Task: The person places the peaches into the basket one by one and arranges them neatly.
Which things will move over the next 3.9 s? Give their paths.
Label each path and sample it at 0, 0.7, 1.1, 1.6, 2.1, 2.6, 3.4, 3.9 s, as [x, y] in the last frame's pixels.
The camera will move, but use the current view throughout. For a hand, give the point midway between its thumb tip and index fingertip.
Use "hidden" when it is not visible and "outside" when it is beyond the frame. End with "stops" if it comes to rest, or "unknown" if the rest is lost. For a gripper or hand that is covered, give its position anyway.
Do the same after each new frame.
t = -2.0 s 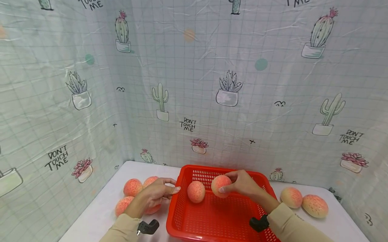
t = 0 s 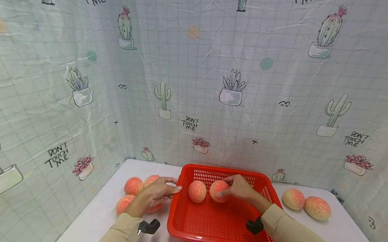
right hand: [217, 189] [218, 190] [217, 190] [216, 191] [215, 192] [215, 192] [224, 190] [237, 184]

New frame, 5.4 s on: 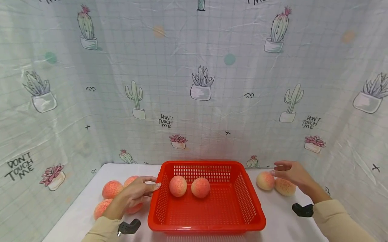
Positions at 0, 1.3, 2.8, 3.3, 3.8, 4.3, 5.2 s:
speckled yellow-pink peach: [285, 186] [285, 186] [288, 187] [290, 186] [289, 184] [281, 181] [262, 178]
right hand: [272, 169] [288, 183] [291, 185] [295, 186] [292, 181] [280, 178] [261, 174]

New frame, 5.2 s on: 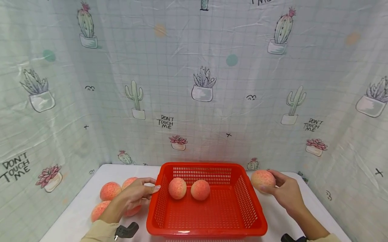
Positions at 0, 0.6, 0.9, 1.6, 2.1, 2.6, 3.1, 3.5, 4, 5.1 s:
speckled yellow-pink peach: [263, 181] [255, 180] [252, 177] [244, 176] [241, 174] [236, 175] [232, 174] [230, 176] [228, 178] [224, 181]
right hand: [263, 177] [254, 177] [252, 175] [243, 174] [240, 173] [234, 174] [230, 174] [229, 175] [227, 177] [224, 181]

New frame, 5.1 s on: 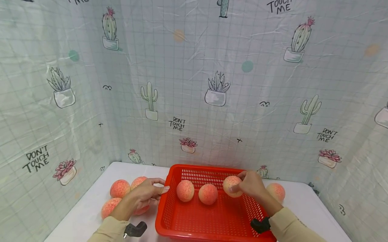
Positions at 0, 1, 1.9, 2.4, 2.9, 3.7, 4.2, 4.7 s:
speckled yellow-pink peach: [233, 186] [232, 189] [230, 191] [230, 195] stops
right hand: [233, 186] [231, 189] [229, 191] [228, 194] [229, 193] [241, 177] [258, 172] [274, 176]

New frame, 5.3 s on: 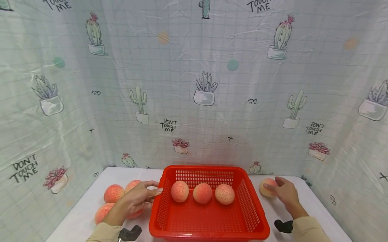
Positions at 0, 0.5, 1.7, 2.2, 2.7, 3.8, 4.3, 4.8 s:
pale yellow-pink peach: [269, 188] [269, 188] [270, 183] [265, 181] [256, 178] [231, 184] [217, 190] [201, 194]
right hand: [270, 181] [269, 184] [270, 179] [264, 177] [255, 175] [228, 183] [212, 189] [196, 193]

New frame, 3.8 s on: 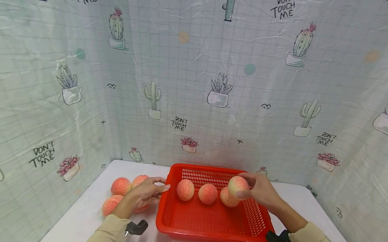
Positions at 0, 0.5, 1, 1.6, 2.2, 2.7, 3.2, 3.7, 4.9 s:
pale yellow-pink peach: [239, 187] [225, 192] [209, 194] [199, 197] [196, 201] [197, 203] stops
right hand: [235, 186] [220, 190] [204, 193] [194, 196] [190, 202] [193, 201] [194, 200] [206, 189] [242, 186]

